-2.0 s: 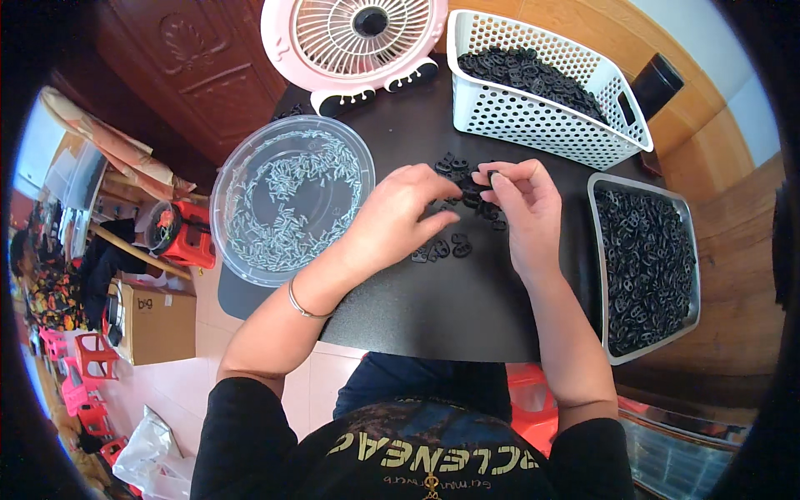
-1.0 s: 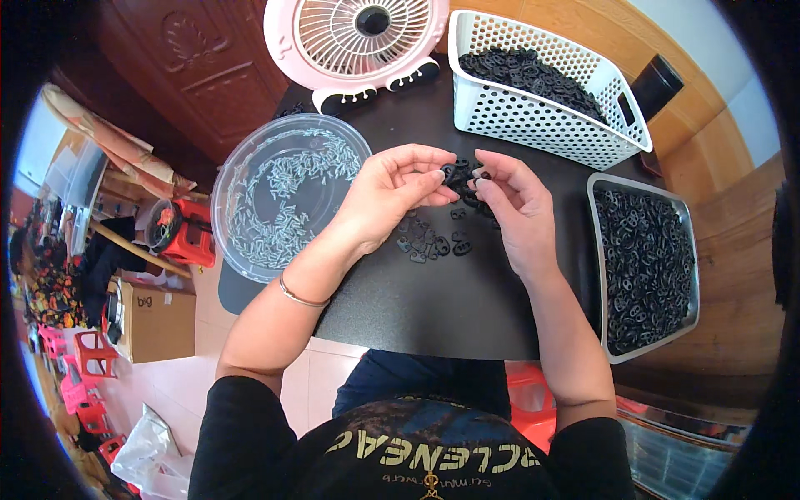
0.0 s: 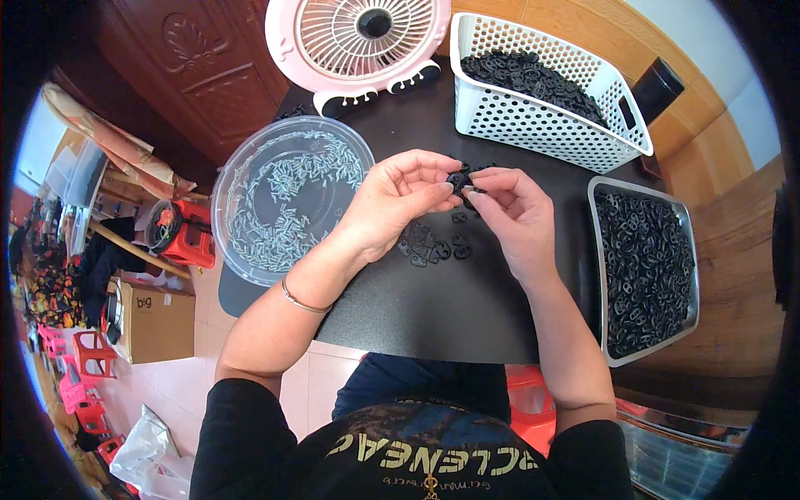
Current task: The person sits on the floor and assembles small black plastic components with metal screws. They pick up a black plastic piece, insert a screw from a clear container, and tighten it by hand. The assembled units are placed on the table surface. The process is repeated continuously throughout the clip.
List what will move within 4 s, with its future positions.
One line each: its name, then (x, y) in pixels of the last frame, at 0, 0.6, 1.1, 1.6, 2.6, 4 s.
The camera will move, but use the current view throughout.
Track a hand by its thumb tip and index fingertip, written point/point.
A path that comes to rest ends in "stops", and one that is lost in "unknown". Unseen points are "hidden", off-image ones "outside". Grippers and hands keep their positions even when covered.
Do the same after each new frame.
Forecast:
small black plastic insert: (470, 185) (472, 184) (469, 184) (472, 183) (469, 188) (463, 207)
black plastic oval housing: (455, 181) (458, 180) (462, 181) (464, 182) (464, 186) (462, 206)
right hand: (478, 195)/(477, 180) (480, 191)/(477, 176) (476, 194)/(477, 185) (476, 194)/(479, 185) (474, 198)/(478, 189) (452, 225)/(461, 194)

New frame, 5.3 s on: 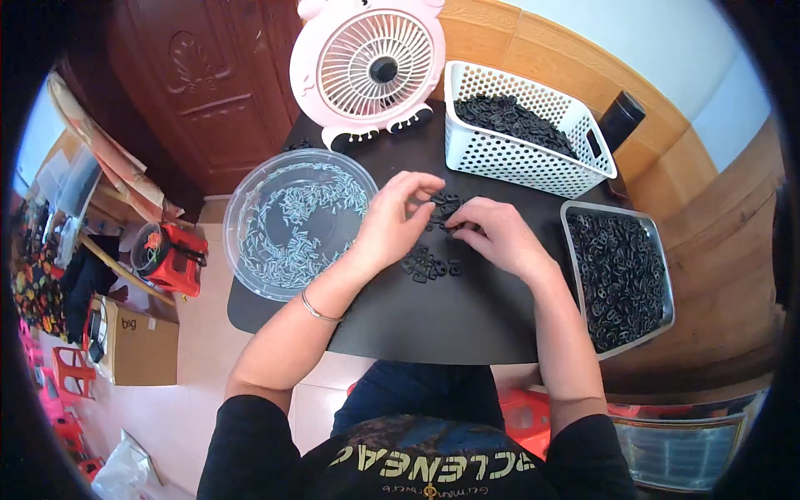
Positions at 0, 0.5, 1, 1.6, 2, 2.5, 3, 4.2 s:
small black plastic insert: hidden hidden hidden hidden hidden (455, 220) (471, 208) (463, 217)
left hand: (432, 203)/(437, 185) (370, 193)/(376, 172) (328, 214)/(334, 202) (341, 215)/(346, 206) (355, 237)/(361, 228) (439, 228)/(441, 222) (448, 236)/(456, 221) (457, 231)/(453, 227)
right hand: (467, 229)/(461, 217) (460, 241)/(456, 235) (461, 248)/(455, 235) (460, 238)/(460, 232) (460, 237)/(461, 229) (458, 228)/(456, 213) (474, 213)/(477, 209) (471, 216)/(468, 212)

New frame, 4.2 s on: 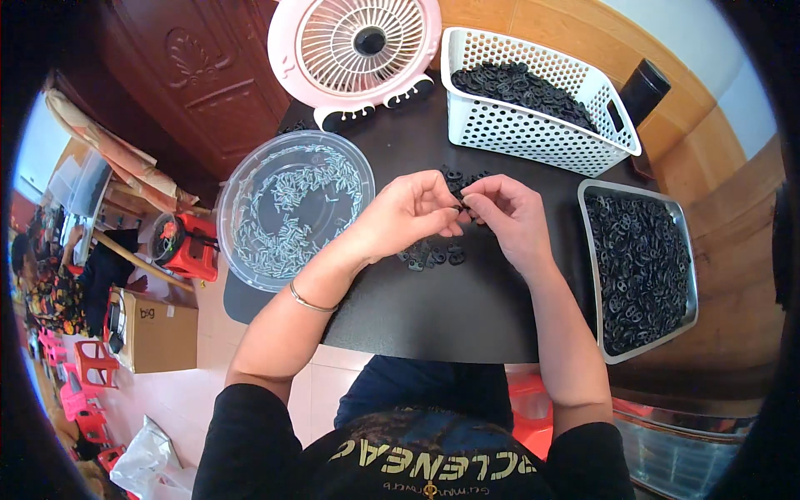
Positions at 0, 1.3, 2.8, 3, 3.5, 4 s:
small black plastic insert: (462, 199) (463, 191) (465, 191) (475, 183) (464, 192) hidden
small metal screw: (459, 207) (458, 191) (462, 193) (461, 184) (462, 193) (431, 159)
left hand: (454, 215)/(450, 210) (449, 196)/(454, 185) (458, 200)/(460, 186) (453, 193)/(456, 181) (457, 200)/(458, 187) (426, 163)/(431, 148)
right hand: (471, 197)/(468, 193) (473, 200)/(476, 186) (474, 196)/(473, 193) (480, 189)/(477, 179) (473, 199)/(476, 193) (469, 201)/(466, 186)

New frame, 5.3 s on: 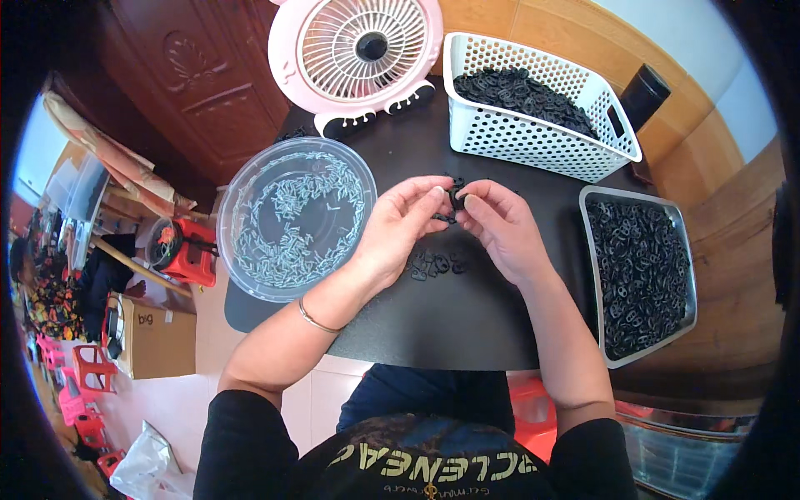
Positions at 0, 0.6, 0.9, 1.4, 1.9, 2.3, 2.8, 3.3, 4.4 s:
small black plastic insert: hidden hidden (471, 188) (476, 187) (466, 189) (462, 190) (455, 198) stops
black plastic oval housing: (458, 199) (442, 194) (436, 192) (437, 190) (436, 191) (443, 195) (446, 201) (445, 195) (451, 199)
left hand: (440, 194)/(451, 188) (444, 202)/(447, 182) (433, 195)/(434, 180) (430, 194)/(426, 187) (429, 195)/(427, 185) (436, 202)/(439, 183) (443, 209)/(443, 189) (437, 203)/(441, 184) (441, 206)/(448, 187)
right hand: (468, 201)/(458, 196) (473, 196)/(463, 195) (476, 192)/(472, 186) (485, 186)/(487, 185) (477, 194)/(472, 187) (474, 198)/(469, 178) (465, 206)/(459, 195) (470, 200)/(461, 187) (459, 212)/(466, 201)

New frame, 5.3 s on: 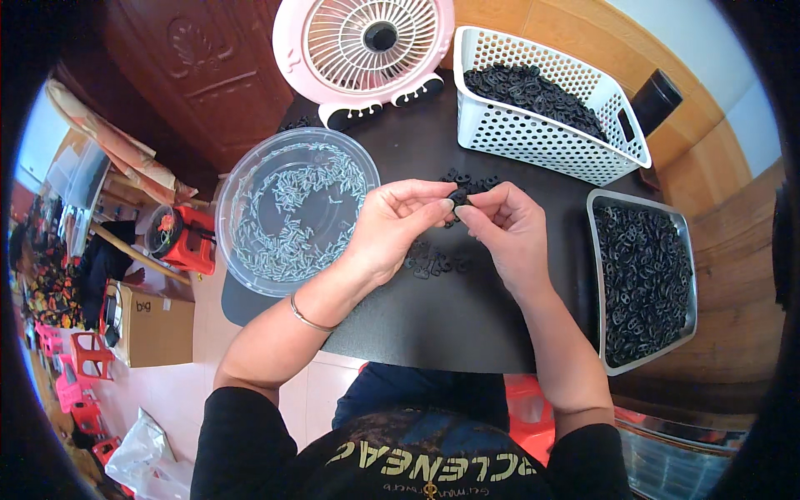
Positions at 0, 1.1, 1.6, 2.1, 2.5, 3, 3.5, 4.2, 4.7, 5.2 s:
small black plastic insert: (462, 199) (460, 222) (466, 227) (452, 196) (448, 201) (427, 213) (414, 202) (536, 56) hidden hidden
black plastic oval housing: (458, 197) (460, 222) (466, 227) (452, 196) (448, 201) (427, 213) (414, 202) (536, 56) hidden hidden
left hand: (446, 205)/(453, 189) (444, 216)/(451, 194) (446, 222)/(453, 193) (430, 193)/(435, 164) (421, 195)/(425, 161) (405, 205)/(410, 176) (392, 199)/(397, 164) (355, 168)/(360, 148) (331, 203)/(337, 198) (327, 200)/(335, 193)
right hand: (463, 212)/(471, 204) (450, 239)/(453, 211) (454, 241)/(455, 214) (441, 221)/(442, 182) (438, 222)/(437, 187) (418, 233)/(420, 194) (404, 226)/(404, 183) (522, 71)/(534, 49) (521, 155)/(526, 133) (520, 179)/(520, 166)

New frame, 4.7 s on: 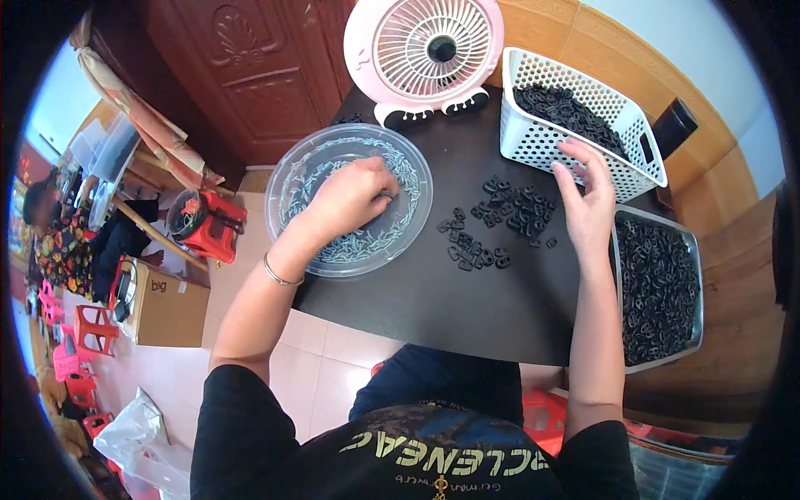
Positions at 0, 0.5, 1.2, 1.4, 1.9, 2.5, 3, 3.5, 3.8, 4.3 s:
small metal screw: hidden hidden hidden hidden (454, 205) (498, 202) (498, 201) (498, 204) (501, 202) (494, 198)
small black plastic insert: (551, 242) (551, 242) (551, 242) (551, 242) (557, 246) (533, 199) stops
left hand: (384, 194)/(390, 190) (379, 192)/(388, 185) (388, 215)/(394, 210) (390, 213)/(391, 210) (444, 210)/(437, 206) (491, 204)/(498, 195) (490, 204)/(493, 184) (491, 208)/(496, 180) (495, 202)/(498, 177) (492, 200)/(490, 206)
right hand: (559, 165)/(564, 147) (555, 188)/(556, 176) (564, 210)/(566, 203) (566, 223)/(570, 216) (551, 252)/(552, 241) (514, 209)/(511, 197) (511, 209)/(509, 196) stops

